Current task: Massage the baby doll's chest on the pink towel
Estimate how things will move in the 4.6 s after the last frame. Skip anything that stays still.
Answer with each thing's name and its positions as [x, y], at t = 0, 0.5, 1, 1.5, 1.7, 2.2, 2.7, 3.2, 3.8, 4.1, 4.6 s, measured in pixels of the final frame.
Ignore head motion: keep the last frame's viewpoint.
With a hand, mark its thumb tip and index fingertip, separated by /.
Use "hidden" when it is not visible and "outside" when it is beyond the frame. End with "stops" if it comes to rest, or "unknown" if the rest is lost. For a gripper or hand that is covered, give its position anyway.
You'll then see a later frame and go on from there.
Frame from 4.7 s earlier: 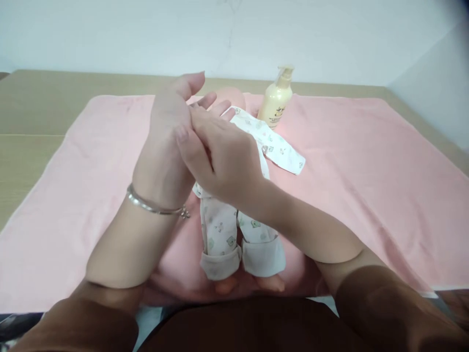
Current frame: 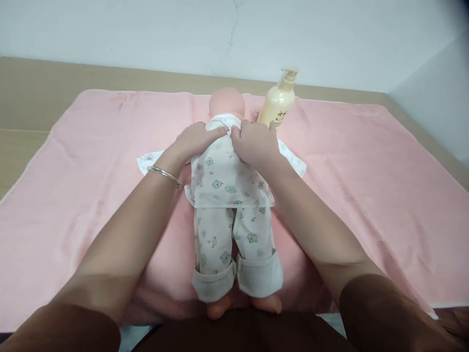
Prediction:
right hand: [234, 125]/[238, 135] [237, 120]/[237, 135] [230, 129]/[235, 134] [230, 122]/[234, 132] [232, 133]/[235, 140] [230, 128]/[230, 125] [231, 125]/[228, 125] [229, 126]/[231, 130] [225, 125]/[231, 128] [232, 121]/[237, 125] [229, 128]/[237, 126]

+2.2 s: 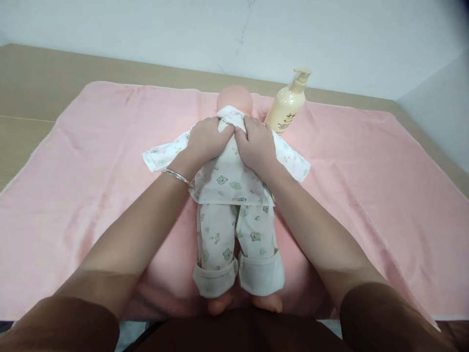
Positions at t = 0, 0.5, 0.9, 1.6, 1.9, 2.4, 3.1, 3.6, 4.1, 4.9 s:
left hand: [230, 126]/[226, 132] [231, 127]/[225, 129] [228, 126]/[225, 128] [230, 125]/[228, 132] [233, 135]/[227, 138] [228, 130]/[224, 135] [232, 137]/[226, 144] [231, 124]/[227, 129] [227, 150]/[225, 154] [227, 121]/[227, 130]
right hand: [238, 127]/[237, 124] [239, 125]/[236, 124] [238, 125]/[238, 130] [234, 124]/[239, 127] [240, 120]/[245, 125] [237, 127]/[244, 125] [242, 121]/[242, 134] [248, 152]/[241, 157] [246, 120]/[245, 128] unknown

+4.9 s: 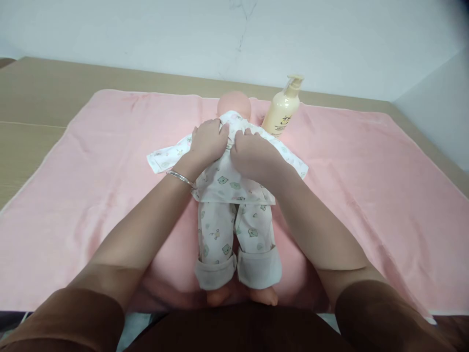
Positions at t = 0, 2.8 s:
left hand: [225, 124]/[227, 133] [246, 117]/[247, 105]

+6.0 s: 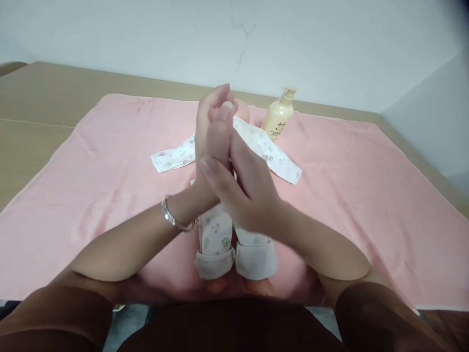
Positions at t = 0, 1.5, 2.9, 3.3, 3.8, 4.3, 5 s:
baby doll in white patterned pajamas: [234, 217] [233, 183] stops
left hand: [225, 104]/[232, 91] [217, 136]/[224, 128] [229, 146]/[228, 151] [225, 132]/[226, 137] [227, 125]/[225, 132] [227, 140]/[230, 143] [227, 132]/[226, 135]
right hand: [197, 152]/[187, 140] [230, 144]/[228, 129] [235, 133]/[239, 132] [233, 142]/[241, 141] [233, 140]/[241, 139] [232, 132]/[246, 121] [232, 129]/[237, 133]

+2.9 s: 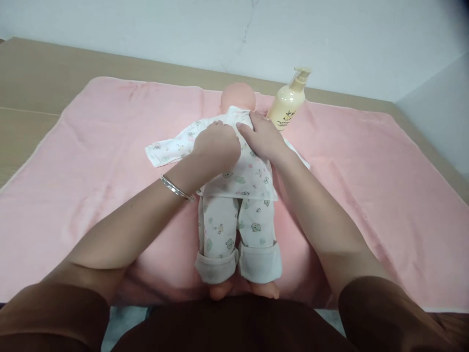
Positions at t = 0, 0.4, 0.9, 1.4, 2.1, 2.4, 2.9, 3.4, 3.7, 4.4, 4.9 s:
left hand: [231, 139]/[231, 145] [228, 123]/[228, 129] [230, 115]/[228, 123] [230, 132]/[232, 136] [229, 123]/[228, 127] [228, 124]/[227, 127] [230, 123]/[225, 131] [230, 128]/[232, 132] [228, 123]/[226, 133] [230, 122]/[225, 131] [228, 128]/[227, 140]
right hand: [239, 124]/[242, 124] [236, 134]/[245, 134] [237, 132]/[245, 132] [235, 123]/[250, 111] [236, 120]/[241, 125] [234, 120]/[239, 124] [235, 127]/[241, 130] [238, 121]/[241, 125] [238, 127]/[240, 135] [238, 128]/[240, 136] [239, 127]/[242, 132]

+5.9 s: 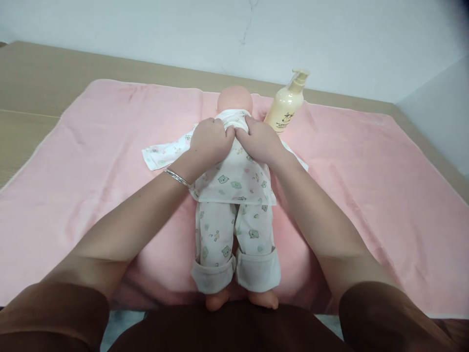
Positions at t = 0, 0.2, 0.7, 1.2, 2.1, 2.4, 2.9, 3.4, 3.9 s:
left hand: [227, 127]/[223, 136] [229, 132]/[226, 137] [229, 128]/[228, 134] [231, 134]/[226, 138] [230, 133]/[227, 142] [226, 124]/[225, 129] [221, 110]/[230, 104] [200, 92]/[214, 76] [206, 100]/[221, 75]
right hand: [237, 127]/[239, 126] [237, 128]/[239, 126] [239, 130]/[242, 133] [239, 128]/[240, 130] [240, 123]/[243, 127] [236, 133]/[235, 130] [240, 120]/[238, 104] [226, 137]/[222, 121] [221, 138]/[215, 122]

